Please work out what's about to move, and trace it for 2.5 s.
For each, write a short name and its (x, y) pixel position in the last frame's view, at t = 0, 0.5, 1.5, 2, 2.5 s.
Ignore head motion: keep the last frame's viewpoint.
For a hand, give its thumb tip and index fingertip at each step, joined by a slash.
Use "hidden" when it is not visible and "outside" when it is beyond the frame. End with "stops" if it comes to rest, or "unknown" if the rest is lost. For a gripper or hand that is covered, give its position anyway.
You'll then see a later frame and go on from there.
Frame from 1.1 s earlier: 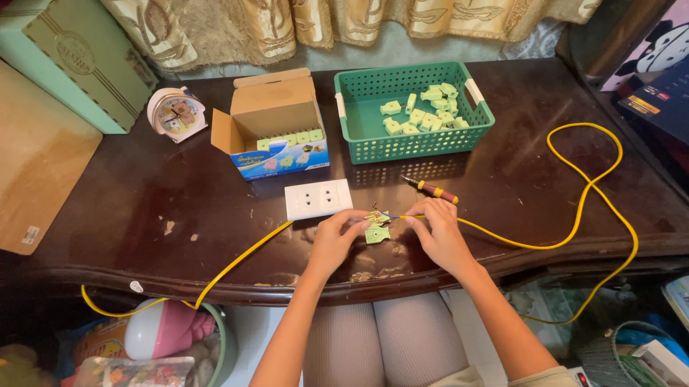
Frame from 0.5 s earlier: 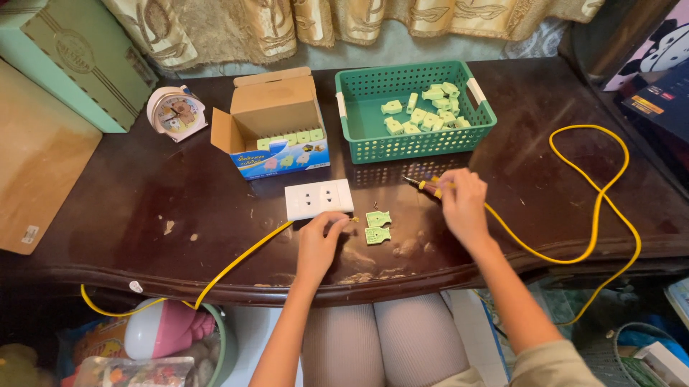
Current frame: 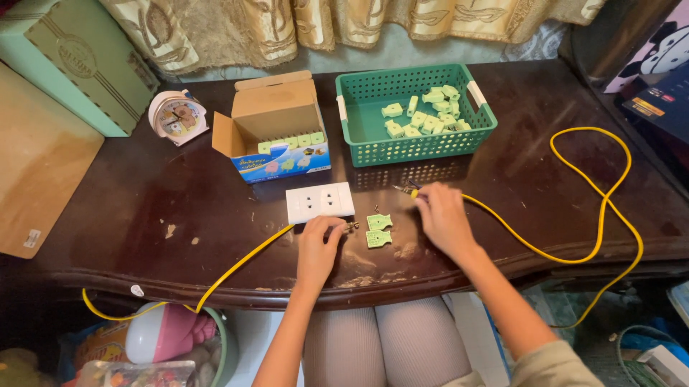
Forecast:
red and yellow screwdriver: (416, 193) (388, 219) (393, 224) stops
small metal plug pin: (353, 225) (358, 211) (369, 215) stops
left hand: (344, 224)/(345, 224) (355, 217)/(351, 210) (369, 222)/(364, 213) (370, 220)/(366, 210) (371, 221)/(369, 209)
right hand: (414, 203)/(418, 196) (385, 227)/(387, 214) (389, 230)/(393, 212) (389, 222)/(391, 209) (391, 226)/(397, 217)

